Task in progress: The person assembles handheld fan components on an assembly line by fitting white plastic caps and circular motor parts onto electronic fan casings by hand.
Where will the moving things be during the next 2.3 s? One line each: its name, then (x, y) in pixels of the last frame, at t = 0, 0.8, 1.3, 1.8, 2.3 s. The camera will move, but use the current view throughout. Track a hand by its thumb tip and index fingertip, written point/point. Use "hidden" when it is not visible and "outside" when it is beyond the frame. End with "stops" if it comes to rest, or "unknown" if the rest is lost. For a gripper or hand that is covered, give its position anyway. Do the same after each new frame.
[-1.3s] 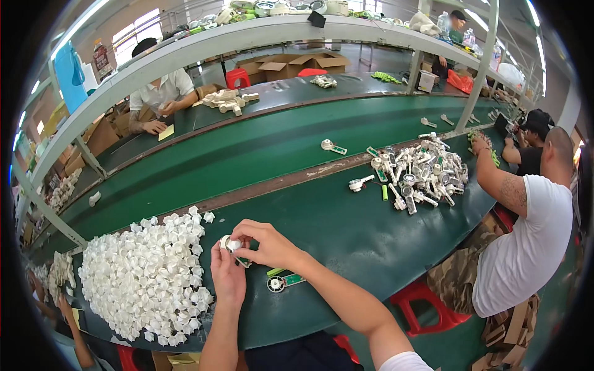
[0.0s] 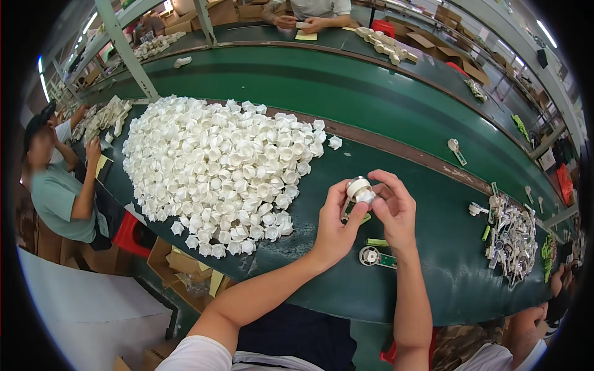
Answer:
white fan casing with cap and wired green battery: (358, 194) (361, 195) (371, 201) (369, 206) (392, 139)
left hand: (365, 203)/(356, 184) (367, 205)/(362, 186) (379, 214)/(369, 188) (374, 217)/(368, 194) (360, 200)/(329, 178)
right hand: (372, 200)/(372, 177) (368, 200)/(368, 178) (389, 208)/(377, 183) (380, 215)/(378, 189) (408, 162)/(431, 156)

